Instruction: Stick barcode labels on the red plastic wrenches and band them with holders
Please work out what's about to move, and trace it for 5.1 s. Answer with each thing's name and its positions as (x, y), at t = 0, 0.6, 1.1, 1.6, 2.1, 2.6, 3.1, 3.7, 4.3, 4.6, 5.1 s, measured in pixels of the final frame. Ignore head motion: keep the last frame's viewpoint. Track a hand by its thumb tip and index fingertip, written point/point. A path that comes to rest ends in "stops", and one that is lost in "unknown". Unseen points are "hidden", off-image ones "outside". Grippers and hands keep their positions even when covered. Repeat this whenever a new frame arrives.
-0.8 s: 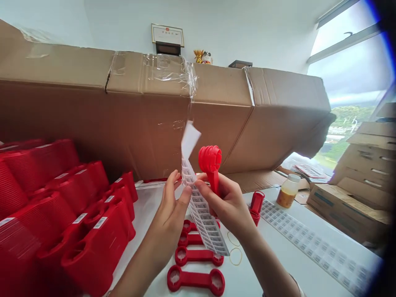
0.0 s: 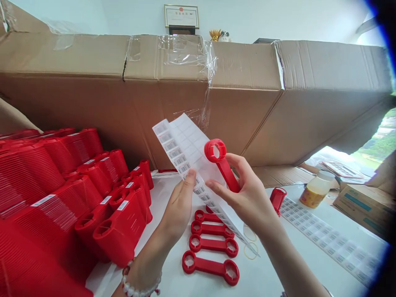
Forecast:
barcode label sheet: (197, 172) (207, 205) (208, 207) (212, 188) (210, 183) (208, 179) (206, 186) (207, 191) (206, 188) (197, 190) (218, 209)
bunch of red wrenches: (226, 172) (225, 181) (225, 183) (232, 171) (233, 167) (233, 167) (230, 171) (230, 173) (232, 170) (239, 177) (216, 190)
left hand: (197, 166)/(212, 171) (179, 160)/(193, 163) (161, 153)/(177, 153) (190, 170)/(196, 162) (203, 176)/(193, 173) (214, 182)/(205, 172) (206, 180)/(199, 175) (197, 172)/(197, 167) (210, 186)/(204, 169) (206, 185)/(203, 176) (210, 186)/(214, 177)
right hand: (206, 180)/(215, 159) (204, 197)/(216, 200) (207, 202)/(220, 202) (209, 178)/(215, 182) (212, 172)/(224, 183) (211, 182)/(218, 178) (209, 185)/(213, 181) (207, 189)/(215, 185) (212, 176)/(218, 173) (237, 165)/(237, 175) (219, 185)/(217, 193)

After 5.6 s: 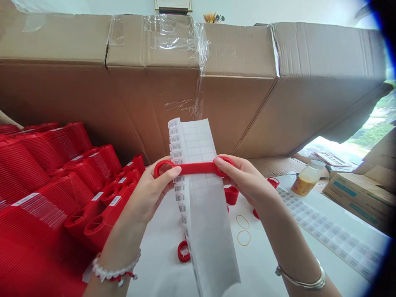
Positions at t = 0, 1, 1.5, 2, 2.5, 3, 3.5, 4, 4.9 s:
barcode label sheet: (204, 198) (218, 208) (216, 212) (216, 213) (217, 212) (214, 210) (209, 212) (205, 214) (216, 210)
barcode label: hidden (149, 150) (193, 169) (197, 172) (197, 172) (196, 171) (193, 171) (190, 170) (201, 175)
barcode label: hidden (153, 158) (190, 208) (193, 211) (194, 209) (185, 197) (134, 133) (128, 137) hidden
barcode label: hidden (156, 170) (186, 218) (189, 219) (188, 217) (179, 212) (125, 139) (115, 139) hidden
left hand: (184, 164)/(185, 161) (147, 152)/(147, 157) (189, 168)/(189, 179) (193, 171)/(194, 181) (192, 169)/(193, 181) (181, 162)/(164, 179) (186, 169)/(159, 154) (155, 157)/(151, 154) unknown
right hand: (212, 156)/(206, 169) (211, 167)/(216, 177) (211, 161)/(213, 174) (211, 168)/(216, 176) (211, 167)/(217, 177) (212, 161)/(216, 177) (208, 162)/(209, 175) (207, 160)/(208, 172) (216, 153)/(214, 163)

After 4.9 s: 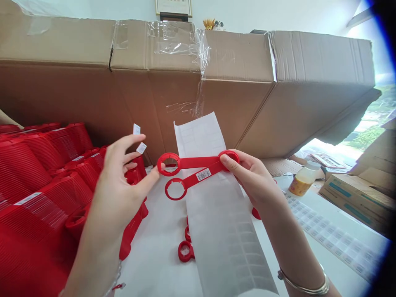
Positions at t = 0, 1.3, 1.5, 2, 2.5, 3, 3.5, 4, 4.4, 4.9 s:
barcode label sheet: (218, 208) (212, 214) (212, 214) (207, 212) (205, 214) (207, 214) (216, 209) (217, 211) (210, 218) (209, 218)
bunch of red wrenches: (199, 168) (195, 182) (194, 181) (191, 180) (188, 176) (191, 177) (197, 178) (200, 177) (192, 191) (191, 193)
barcode label: (203, 174) (194, 189) (193, 190) (190, 187) (193, 186) (192, 186) (202, 187) (207, 189) (199, 202) (197, 207)
barcode label: hidden (189, 177) (189, 177) (187, 175) (186, 173) (188, 171) (197, 174) (200, 179) (191, 194) (188, 198)
barcode label: hidden (171, 223) (171, 222) (173, 206) hidden hidden hidden hidden (176, 181) (182, 180)
right hand: (218, 153)/(215, 163) (209, 166)/(208, 177) (206, 169)/(207, 177) (204, 169)/(208, 179) (207, 162)/(207, 175) (207, 164)/(210, 175) (216, 161)/(213, 169) (215, 157)/(211, 168) (206, 171)/(207, 181) (204, 175)/(208, 187)

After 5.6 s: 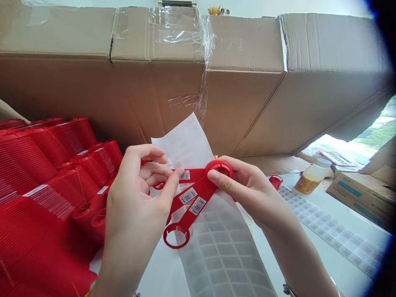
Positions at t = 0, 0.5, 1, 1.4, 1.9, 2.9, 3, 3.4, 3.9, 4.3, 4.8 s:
barcode label sheet: (209, 214) (204, 210) (214, 201) (225, 206) (224, 204) (221, 204) (221, 204) (224, 205) (217, 210) stops
bunch of red wrenches: (192, 190) (191, 180) (203, 181) (208, 181) (208, 187) (206, 189) (206, 189) (207, 183) (202, 189) stops
barcode label: (197, 205) (196, 198) (214, 193) (225, 194) (228, 200) (225, 202) (224, 202) (223, 196) (221, 203) stops
barcode label: (188, 196) (197, 190) (205, 186) (215, 189) (218, 196) (214, 197) (213, 197) (213, 191) (209, 198) stops
barcode label: (184, 175) (184, 167) (197, 168) (208, 180) (208, 188) (205, 189) (204, 190) (204, 183) (199, 189) stops
barcode label: hidden hidden hidden hidden hidden hidden hidden (165, 165) (193, 172) stops
left hand: (182, 169)/(166, 157) (193, 162)/(159, 150) (155, 153)/(154, 160) (174, 177)/(151, 151) (179, 165)/(181, 158) (175, 164)/(176, 159) (170, 159)/(170, 161) (154, 158)/(155, 165) (187, 168)/(186, 177) stops
right hand: (207, 172)/(208, 183) (209, 165)/(211, 176) (220, 162)/(220, 168) (224, 157)/(217, 163) (225, 164)/(218, 165) (221, 166)/(220, 173) (220, 165)/(220, 173) (220, 162)/(219, 168) (216, 172)/(217, 175) stops

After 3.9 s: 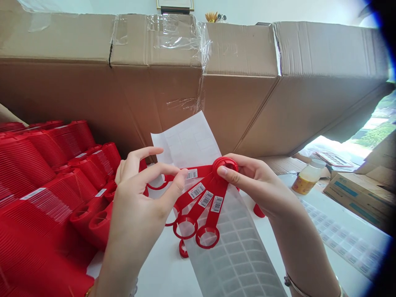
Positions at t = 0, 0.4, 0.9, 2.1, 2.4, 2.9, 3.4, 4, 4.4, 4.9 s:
barcode label sheet: (213, 210) (214, 210) (213, 210) (206, 206) (207, 206) (155, 163) (155, 234) (156, 250) stops
bunch of red wrenches: (199, 190) (199, 191) (199, 190) (198, 190) (197, 190) (221, 176) (226, 183) (221, 189) (212, 182) (210, 196)
barcode label: (217, 204) (217, 205) (217, 205) (216, 202) (215, 202) (239, 186) (245, 189) (228, 193) hidden hidden
barcode label: (206, 199) (206, 200) (206, 199) (205, 198) (205, 197) (229, 183) (234, 186) hidden hidden hidden
barcode label: (197, 191) (197, 191) (197, 192) (197, 191) (197, 190) (220, 177) (225, 181) hidden hidden hidden
barcode label: (191, 174) (191, 173) (190, 173) (191, 173) (190, 173) (213, 162) (218, 169) hidden hidden hidden
left hand: (184, 170)/(184, 179) (186, 170)/(183, 179) (185, 168)/(184, 178) (183, 166)/(155, 154) (193, 166)/(149, 150) (141, 147)/(137, 142) (172, 164)/(165, 158) (221, 191)/(229, 193) (227, 198)/(223, 193) (212, 200)/(201, 218)
right hand: (212, 174)/(214, 177) (214, 172)/(215, 177) (214, 172)/(214, 178) (216, 172)/(217, 177) (216, 171)/(217, 176) (238, 158)/(228, 160) (238, 157)/(229, 159) (220, 163)/(221, 173) (215, 153)/(214, 163) (215, 198)/(213, 198)

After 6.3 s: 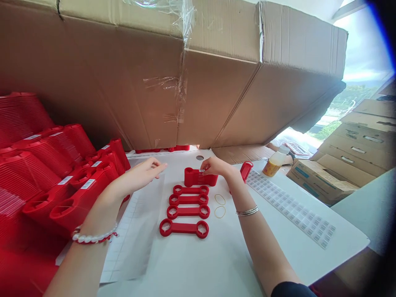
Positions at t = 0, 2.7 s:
left hand: (169, 164)/(162, 169) (193, 182)/(192, 181)

